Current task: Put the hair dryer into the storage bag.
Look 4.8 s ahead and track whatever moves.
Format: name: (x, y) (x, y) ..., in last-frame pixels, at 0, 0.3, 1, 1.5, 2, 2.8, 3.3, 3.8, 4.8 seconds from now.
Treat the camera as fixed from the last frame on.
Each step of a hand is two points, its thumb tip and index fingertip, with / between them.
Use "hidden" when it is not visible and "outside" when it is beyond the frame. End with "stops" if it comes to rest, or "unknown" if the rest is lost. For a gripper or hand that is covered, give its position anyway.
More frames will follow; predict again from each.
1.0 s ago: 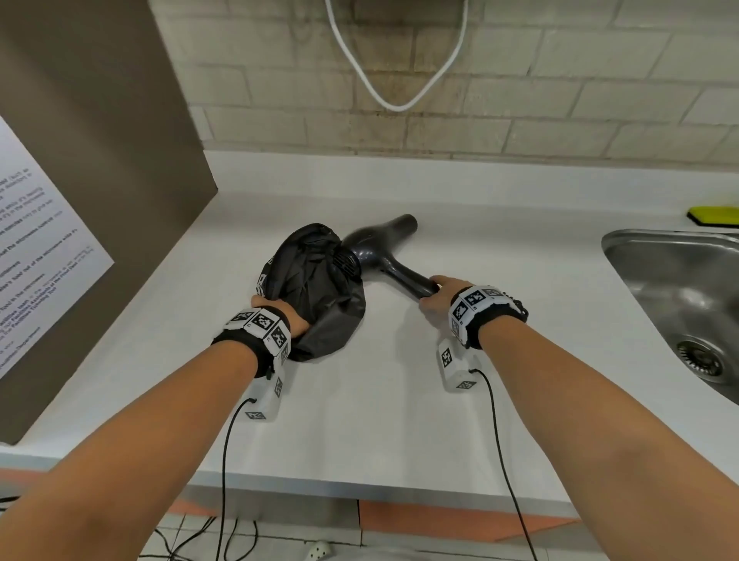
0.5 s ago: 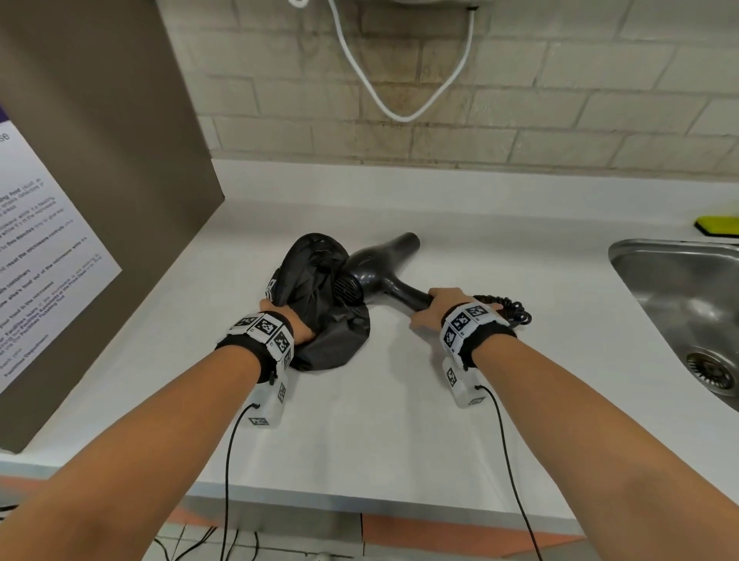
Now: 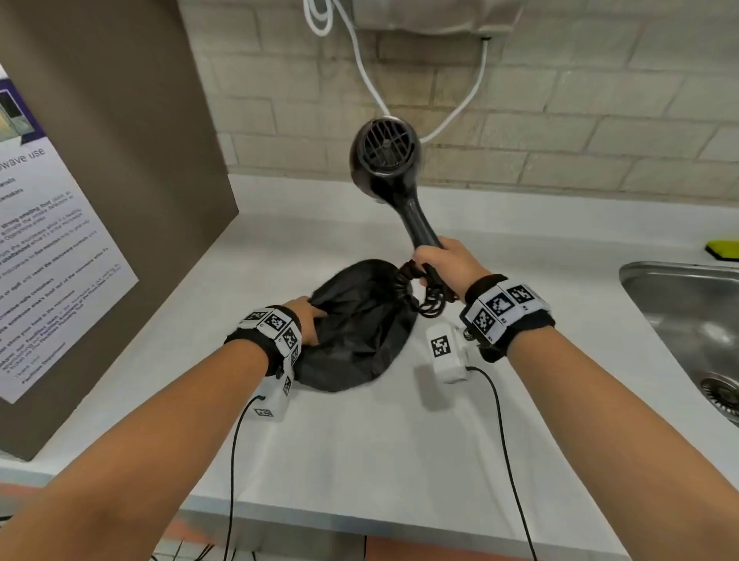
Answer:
black hair dryer: (393, 179) (361, 208) (378, 260) (385, 261) (391, 253) (395, 229) (376, 221) (391, 228) hidden
black fabric storage bag: (356, 326) (367, 363) (370, 334) (381, 329) (388, 312) (402, 280) (415, 275) (417, 275) (391, 276)
left hand: (320, 344)/(326, 315) (344, 329)/(357, 289) (321, 298)/(325, 289) (328, 269)/(350, 252) (341, 216)/(366, 204) (398, 230)/(359, 202) (387, 228)/(344, 215) (378, 253)/(373, 224) (369, 216)/(366, 205)
right hand: (407, 259)/(420, 261) (392, 303)/(392, 297) (441, 327)/(432, 319) (449, 331)/(442, 325) (453, 324)/(443, 316) (446, 283)/(450, 267) (486, 230)/(490, 216) (482, 224)/(488, 221) (421, 217)/(421, 213)

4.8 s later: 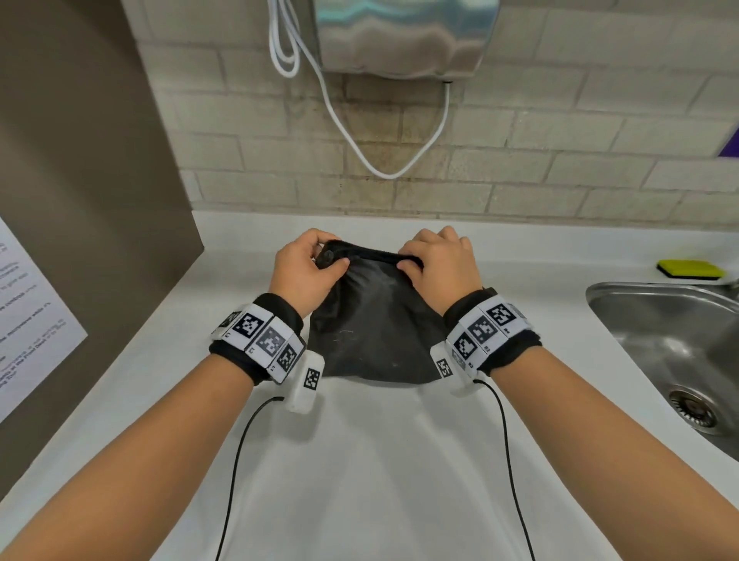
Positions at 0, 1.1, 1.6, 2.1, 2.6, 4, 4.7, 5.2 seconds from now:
black fabric storage bag: (372, 317) (371, 326) (384, 319) (400, 319) (400, 315) (400, 290) (398, 280) (402, 283)
left hand: (345, 257)/(342, 246) (371, 275)/(360, 272) (326, 256)/(321, 259) (319, 269)/(338, 270) (333, 289)/(352, 284) (335, 253)/(349, 236) (347, 250)/(338, 234) (384, 259)/(359, 260)
right hand: (399, 255)/(398, 250) (374, 257)/(380, 281) (452, 261)/(461, 282) (522, 297)/(521, 317) (499, 289)/(497, 273) (471, 252)/(459, 248) (451, 252)/(452, 246) (450, 272)/(454, 260)

